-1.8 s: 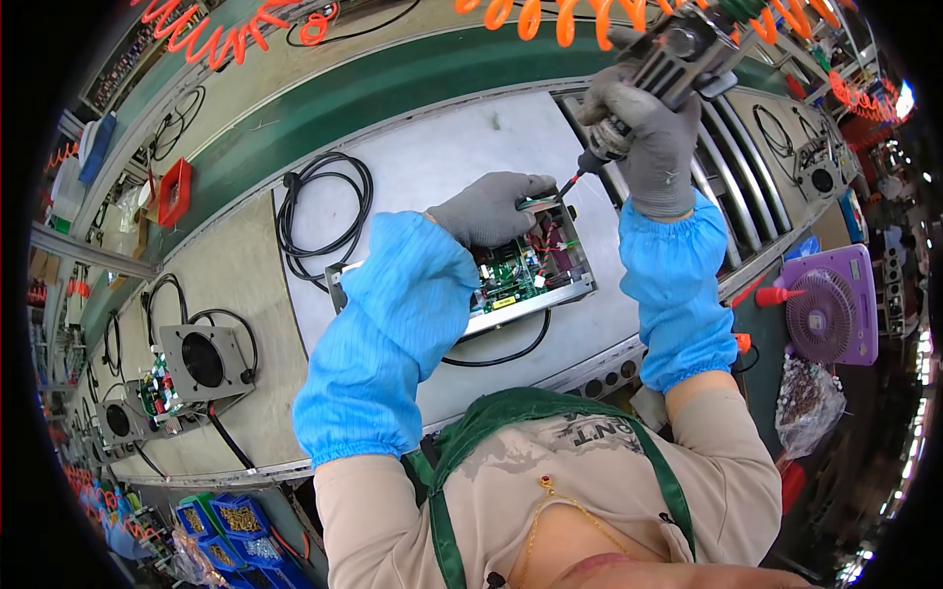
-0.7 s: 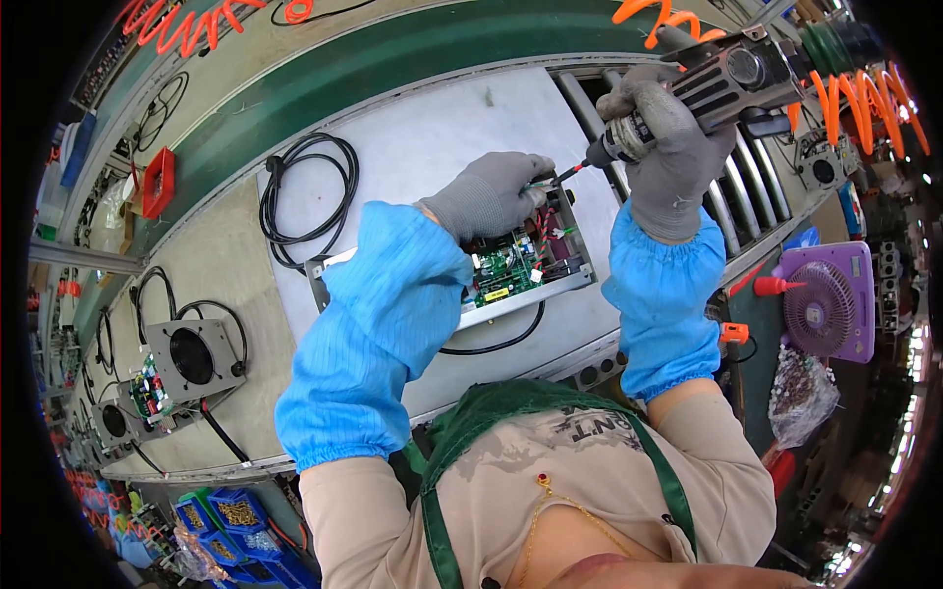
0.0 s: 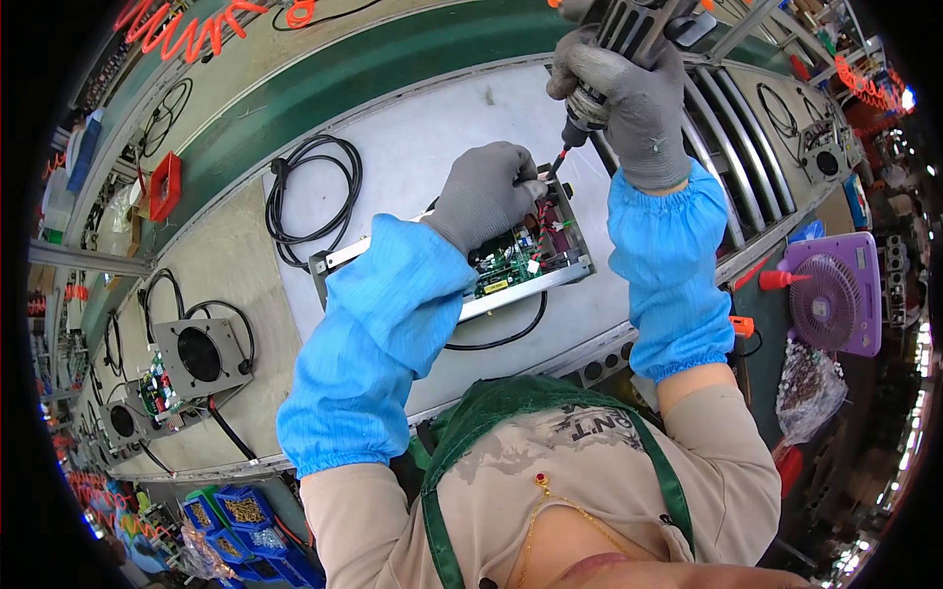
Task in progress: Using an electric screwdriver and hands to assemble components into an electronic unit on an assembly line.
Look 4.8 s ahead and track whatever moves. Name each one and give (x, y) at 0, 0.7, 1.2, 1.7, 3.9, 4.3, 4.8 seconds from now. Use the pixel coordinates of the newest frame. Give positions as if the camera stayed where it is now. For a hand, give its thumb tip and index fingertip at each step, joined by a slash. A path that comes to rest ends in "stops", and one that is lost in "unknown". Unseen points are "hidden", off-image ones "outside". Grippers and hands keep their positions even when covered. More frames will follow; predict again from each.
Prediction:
pneumatic screwdriver: (616, 44) (631, 69) (720, 119) (771, 299) (751, 241) (766, 265) (772, 268)
electronic unit with metal rails: (486, 262) (458, 259) stops
left hand: (537, 190)/(524, 179) (284, 345)/(282, 327) (395, 375)/(390, 368) (511, 332)/(523, 308) (381, 383)/(379, 379) (503, 356)/(503, 337) (559, 324)/(574, 313)
right hand: (573, 54)/(568, 23) (616, 52)/(589, 42) (744, 89)/(702, 64) (816, 313)/(819, 197) (795, 239)/(778, 173) (791, 271)/(780, 186) (785, 273)/(775, 191)

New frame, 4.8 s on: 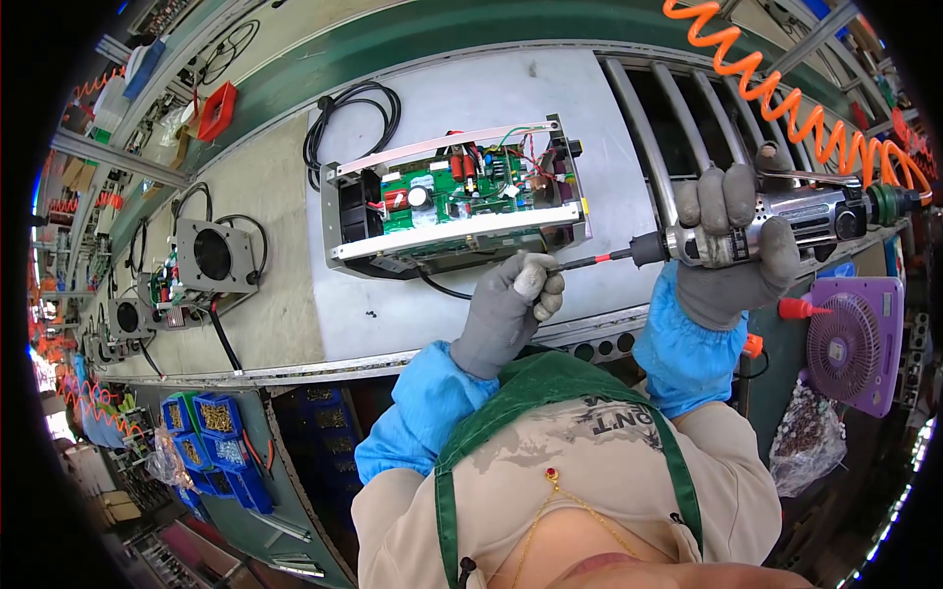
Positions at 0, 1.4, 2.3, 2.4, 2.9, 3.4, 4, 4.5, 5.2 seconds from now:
pneumatic screwdriver: (766, 225) (785, 237) (787, 242) (788, 240) (742, 200) (564, 187) (652, 149) (833, 225) (761, 174)
left hand: (528, 266)/(553, 266) (530, 255)/(530, 254) (530, 259)/(527, 255) (543, 275)/(541, 270) (558, 238)/(563, 240) (553, 241)/(554, 239) (571, 165)/(574, 158) (564, 209)/(586, 186) (557, 206)/(572, 193)
right hand: (781, 232)/(770, 135) (793, 244)/(795, 159) (795, 250)/(792, 159) (797, 250)/(795, 160) (709, 228)/(684, 144) (599, 249)/(561, 186) (632, 219)/(614, 145) (832, 242)/(842, 112) (724, 185)/(735, 74)

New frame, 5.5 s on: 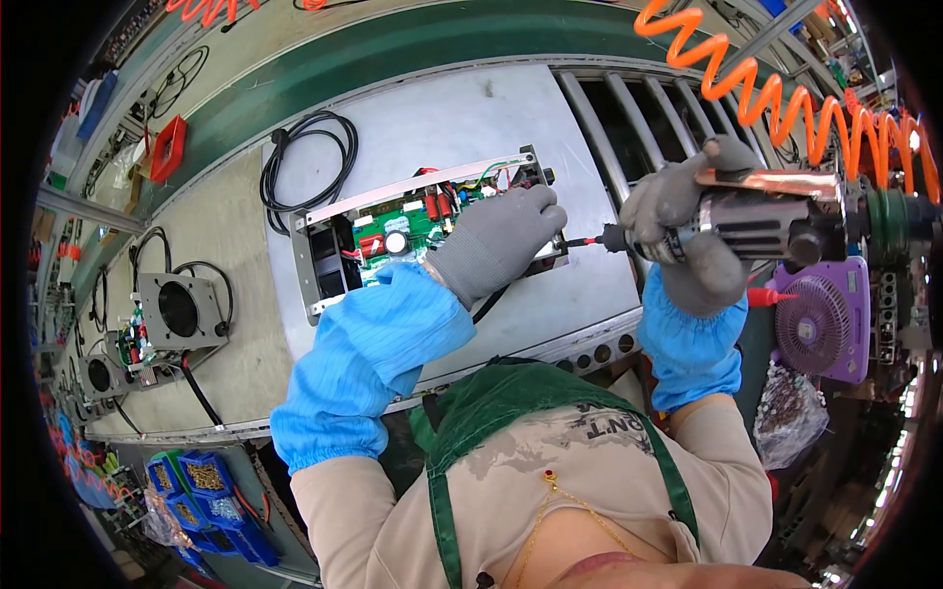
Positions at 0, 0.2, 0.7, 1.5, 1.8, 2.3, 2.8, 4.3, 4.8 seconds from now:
pneumatic screwdriver: (744, 225) (740, 250) (725, 275) (732, 238) (729, 218) (716, 192) (703, 177) (564, 266) (526, 197)
electronic unit with metal rails: (423, 236) (422, 235) (430, 234) (429, 228) (428, 227) (429, 228) (423, 255) (384, 282) (373, 276)
left hand: (534, 238)/(550, 220) (551, 259)/(567, 203) (546, 250)/(552, 198) (549, 245)/(559, 199) (547, 233)/(545, 206) (543, 228)/(556, 210) (267, 363)/(266, 352) (270, 204)/(289, 195) (249, 212)/(261, 201)
right hand: (696, 240)/(709, 125) (679, 285)/(694, 156) (628, 296)/(654, 198) (647, 262)/(670, 139) (637, 236)/(665, 125) (641, 211)/(646, 114) (654, 201)/(639, 86) (563, 323)/(533, 271) (521, 227)/(520, 216)

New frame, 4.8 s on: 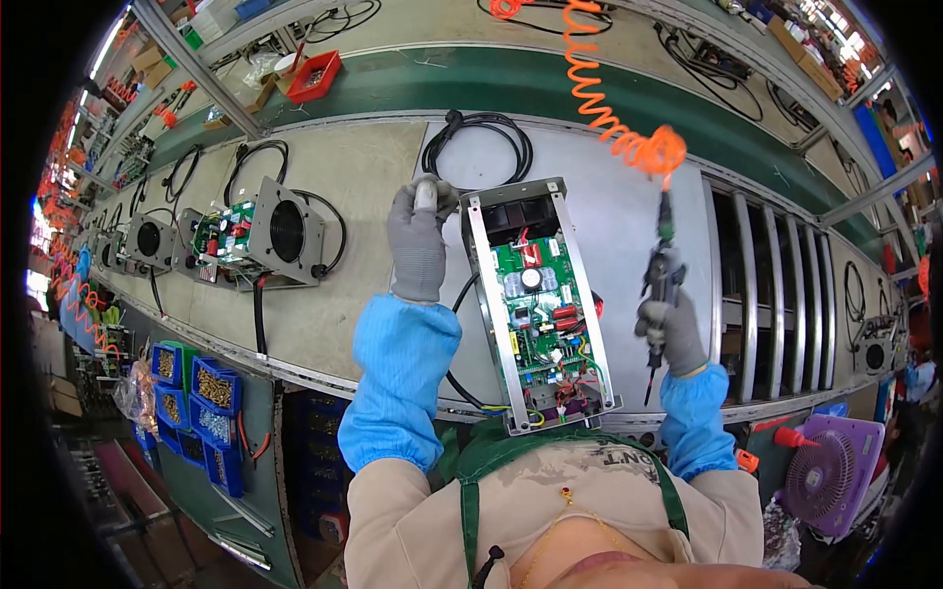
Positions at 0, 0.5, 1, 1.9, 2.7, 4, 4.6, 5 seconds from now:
pneumatic screwdriver: (662, 287) (757, 203) (741, 209) (726, 199) (757, 200) (711, 175) (686, 153) (674, 140)
left hand: (427, 186)/(439, 181) (494, 229)/(518, 232) (524, 244)/(543, 257) (501, 239)/(476, 196) (537, 229)/(512, 202) (572, 243)/(544, 195) stops
right hand: (650, 310)/(649, 300) (799, 211)/(792, 131) (771, 216)/(764, 138) (755, 192)/(742, 140) (787, 199)/(783, 149) (662, 181)/(682, 107) (618, 160)/(626, 100) (609, 143)/(621, 87)

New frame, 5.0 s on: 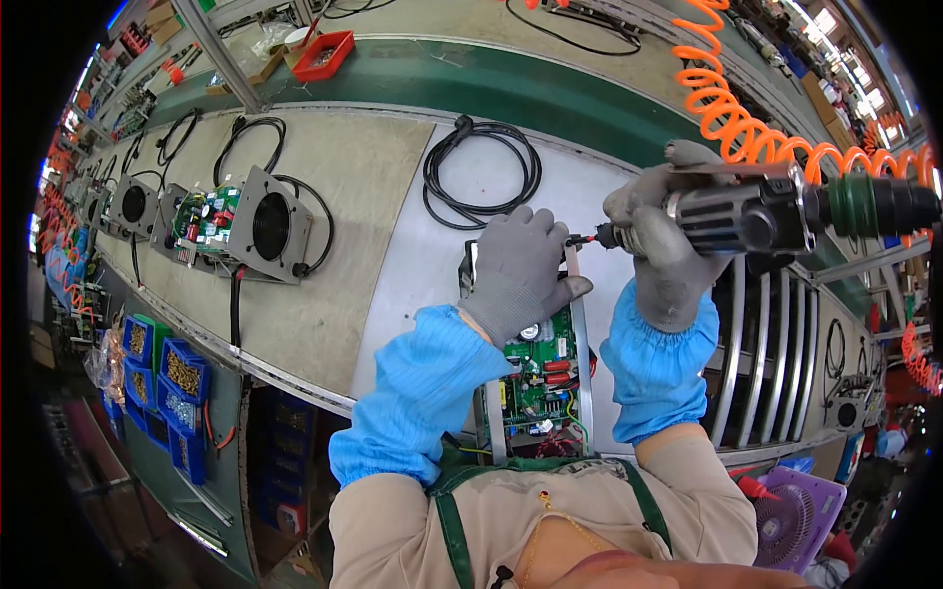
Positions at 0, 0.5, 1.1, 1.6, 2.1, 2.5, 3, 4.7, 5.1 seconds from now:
pneumatic screwdriver: (715, 221) (681, 134) (677, 144) (697, 182) (675, 237) (682, 232) (681, 240) (517, 129) (518, 118)
left hand: (576, 288)/(558, 240) (580, 289)/(556, 236) (455, 282)/(442, 250) (434, 368)/(433, 359) (422, 303)/(427, 286) (457, 305)/(464, 288) (470, 295)/(479, 284) (389, 256)/(401, 249) (417, 317)/(421, 307)
right hand: (644, 208)/(671, 148) (611, 154)/(624, 110) (638, 145)/(633, 96) (722, 139)/(688, 107) (738, 236)/(706, 104) (734, 221)/(699, 114) (728, 229)/(698, 120) (460, 124)/(470, 99) (473, 133)/(471, 101)

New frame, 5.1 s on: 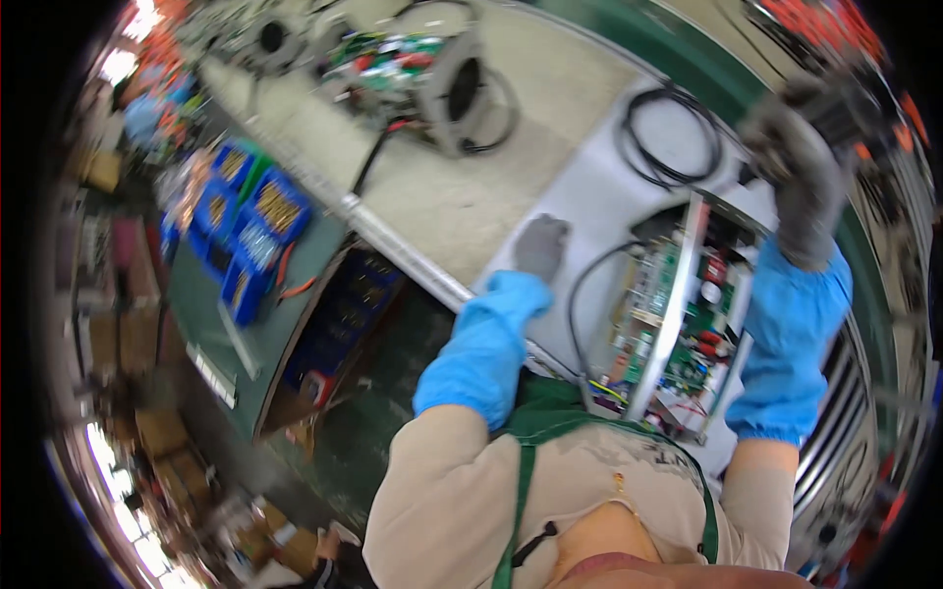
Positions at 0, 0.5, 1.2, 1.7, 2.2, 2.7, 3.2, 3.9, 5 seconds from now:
pneumatic screwdriver: (813, 121) (830, 174) (832, 543) outside outside (722, 521) (624, 423) (634, 421) (544, 353)
electronic unit with metal rails: (681, 317) (681, 317) (690, 333) (803, 490) stops
light gray pallet board: (648, 272) (648, 272) (648, 272) (703, 317) (737, 359) (799, 428) stops
electronic unit without rails: (405, 81) (405, 81) (405, 81) (405, 81) (405, 81) (405, 81) (408, 76) (558, 163) (598, 202)
beige pallet board: (449, 133) (449, 133) (449, 133) (449, 133) (449, 133) (449, 133) (436, 116) (527, 182) (506, 196)
left hand: (556, 239)/(562, 232) (283, 269)/(285, 269) (585, 400)/(601, 384) (557, 289)/(560, 269) (591, 303)/(577, 290) (647, 376)/(650, 368) (465, 159)/(455, 148) (609, 301)/(612, 260) (276, 260)/(273, 254)
right hand: (785, 110)/(774, 82) (839, 137)/(823, 118) unknown

